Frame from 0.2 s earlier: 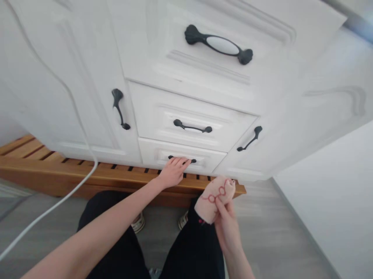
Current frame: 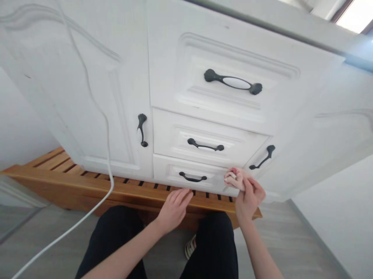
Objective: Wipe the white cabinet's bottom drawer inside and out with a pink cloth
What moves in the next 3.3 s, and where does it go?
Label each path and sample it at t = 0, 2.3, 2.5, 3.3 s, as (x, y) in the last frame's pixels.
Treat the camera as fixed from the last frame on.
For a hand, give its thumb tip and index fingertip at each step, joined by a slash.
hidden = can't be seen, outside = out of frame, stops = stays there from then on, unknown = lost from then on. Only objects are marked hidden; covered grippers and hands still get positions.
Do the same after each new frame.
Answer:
pink patterned cloth: (234, 179) (171, 148) (166, 157) (165, 173)
left hand: (186, 197)/(193, 187) (167, 249)/(168, 252) (171, 247)/(171, 251) (168, 254)/(171, 257)
right hand: (241, 184)/(242, 177) (171, 158)/(163, 148) (162, 164)/(151, 156) (157, 181)/(158, 182)

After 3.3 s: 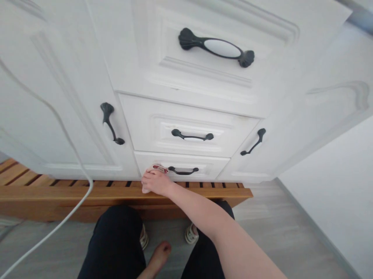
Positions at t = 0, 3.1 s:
pink patterned cloth: (154, 174) (204, 264)
left hand: (168, 251)/(172, 253) (188, 241)/(196, 226)
right hand: (145, 183)/(147, 184) (213, 251)/(204, 227)

